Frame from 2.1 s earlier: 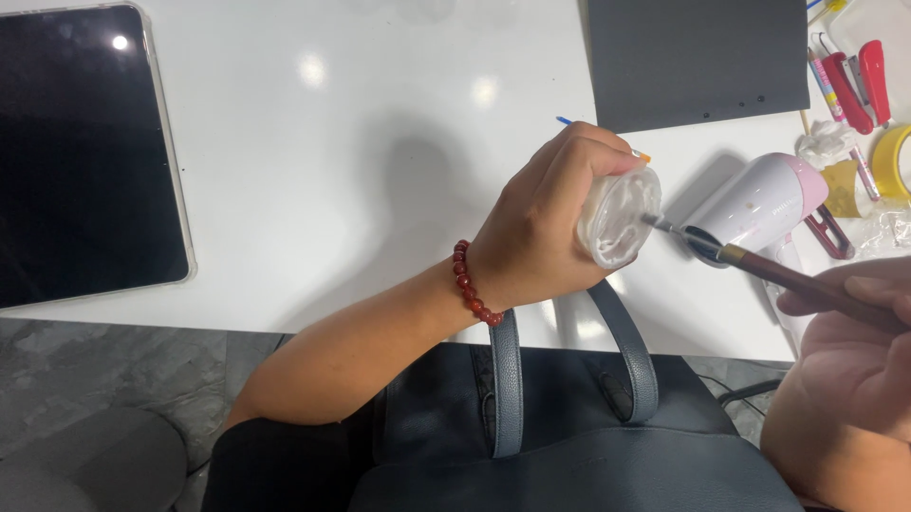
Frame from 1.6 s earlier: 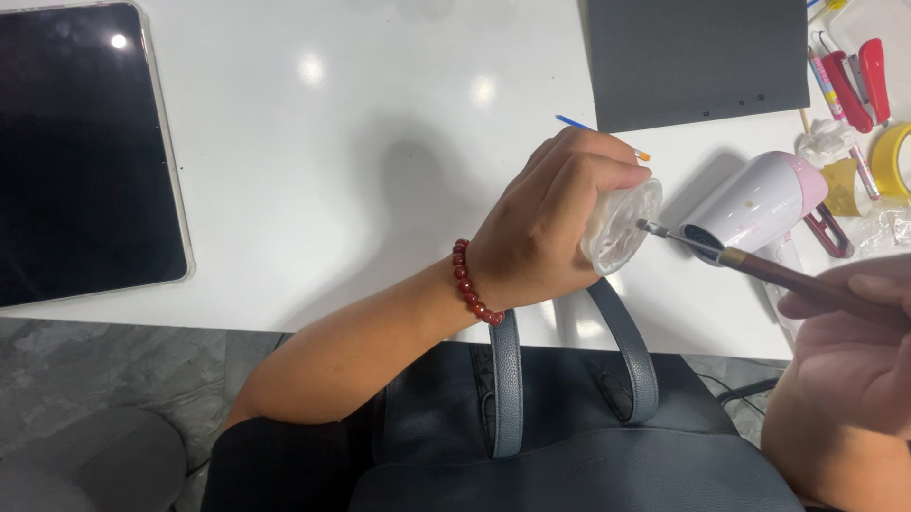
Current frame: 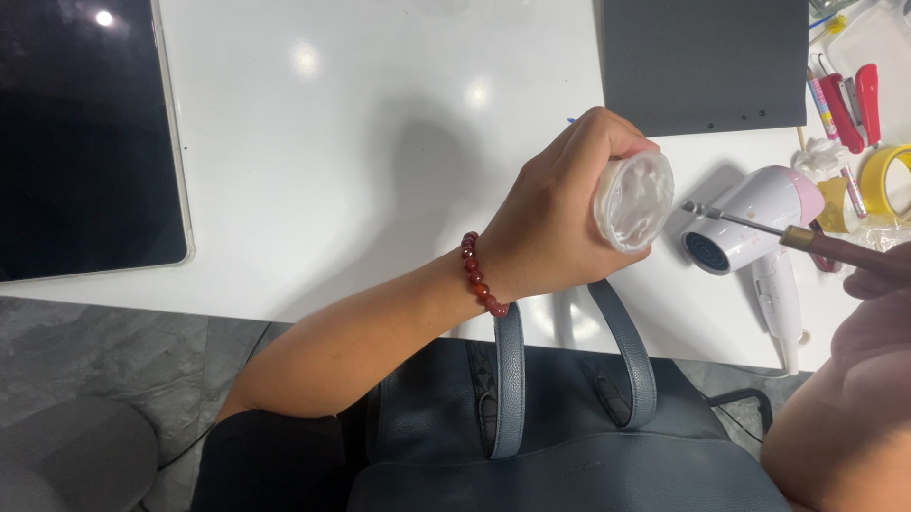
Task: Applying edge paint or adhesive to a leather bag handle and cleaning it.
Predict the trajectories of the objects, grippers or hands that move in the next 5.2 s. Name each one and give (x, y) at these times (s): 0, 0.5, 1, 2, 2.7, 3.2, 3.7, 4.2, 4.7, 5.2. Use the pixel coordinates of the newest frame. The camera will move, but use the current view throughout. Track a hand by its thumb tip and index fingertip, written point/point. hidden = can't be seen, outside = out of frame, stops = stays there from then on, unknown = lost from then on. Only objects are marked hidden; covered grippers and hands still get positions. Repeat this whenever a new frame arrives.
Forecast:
small clear plastic jar: (633, 202) (628, 192) (640, 215) (640, 224) (651, 239) (658, 241) (663, 242) (673, 216) stops
wood-handled edge paint applicator: (816, 243) (801, 248) (780, 270) (752, 299) (758, 314) (769, 304) (773, 303) (794, 209) (789, 217) (764, 293)
left hand: (660, 240)/(644, 159) (653, 239)/(637, 153) (653, 223)/(654, 168) (671, 245)/(658, 180) (676, 244)/(671, 204) (682, 248)/(674, 205) (671, 226)/(667, 204) (650, 250)/(663, 179) (642, 265)/(666, 171) (654, 257)/(671, 176)
right hand: outside/(870, 286) outside/(873, 277) (908, 348)/(871, 297) (859, 363)/(837, 325) (898, 367)/(858, 324) (897, 370)/(860, 325) (897, 364)/(856, 307) (883, 201)/(841, 222) (902, 215)/(857, 218) (869, 366)/(842, 315)

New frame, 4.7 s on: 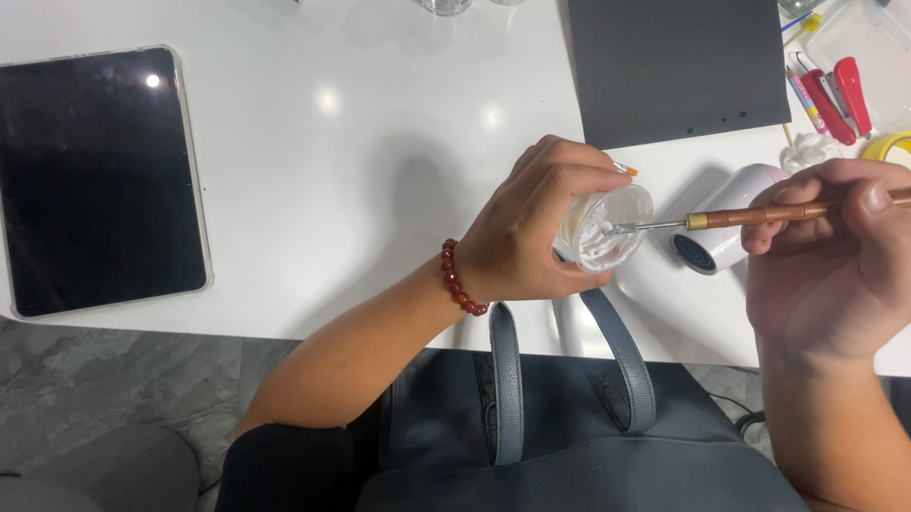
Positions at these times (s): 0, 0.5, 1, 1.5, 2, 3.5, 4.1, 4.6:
small clear plastic jar: (606, 228) (605, 230) (611, 242) (620, 242) (535, 156) (556, 159) stops
wood-handled edge paint applicator: (762, 215) (725, 291) (727, 302) (756, 285) hidden (826, 447) (826, 429) (772, 399)
dark leather handbag: (575, 454) (575, 454) (575, 454) (575, 454) (575, 454) (626, 488) (644, 479) (620, 470)
left hand: (619, 272)/(619, 185) (627, 263)/(622, 189) (633, 278)/(632, 207) (629, 283)/(643, 203) (546, 194)/(539, 129) (643, 385)/(661, 378) (602, 346)/(631, 362) (613, 352)/(624, 350)
right hand: (869, 205)/(826, 211) (826, 356)/(797, 308) (829, 355)/(799, 324) (894, 334)/(839, 291) unknown

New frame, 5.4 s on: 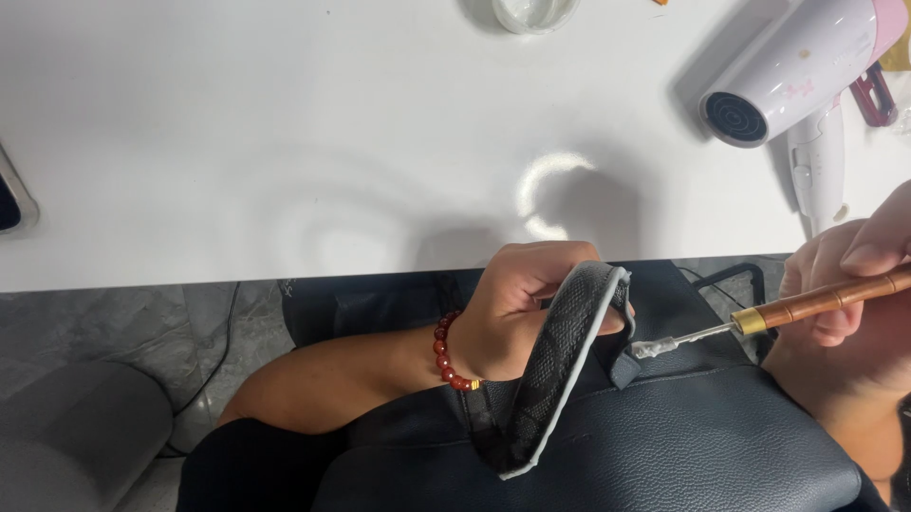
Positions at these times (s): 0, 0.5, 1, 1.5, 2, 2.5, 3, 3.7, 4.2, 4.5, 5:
wood-handled edge paint applicator: (783, 311) (778, 313) (789, 314) (783, 316) (782, 312) (784, 306) (786, 319) (777, 307) (782, 306) (788, 297) (781, 283)
left hand: (617, 321)/(603, 324) (611, 321)/(597, 323) (613, 323)/(605, 322) (611, 323)/(612, 317) (608, 323)/(606, 325) (605, 323)/(611, 320) (603, 319)/(608, 318) (608, 317)/(604, 324) (602, 313)/(606, 319) (591, 296)/(604, 308) (602, 314)/(603, 312)
right hand: outside/(862, 268) (907, 267)/(861, 266) (906, 276)/(873, 270) (910, 275)/(872, 279) (902, 281)/(867, 277) (900, 277)/(868, 272) (884, 301)/(857, 303) outside/(865, 265) outside/(870, 268) outside/(875, 263) outside/(864, 264)

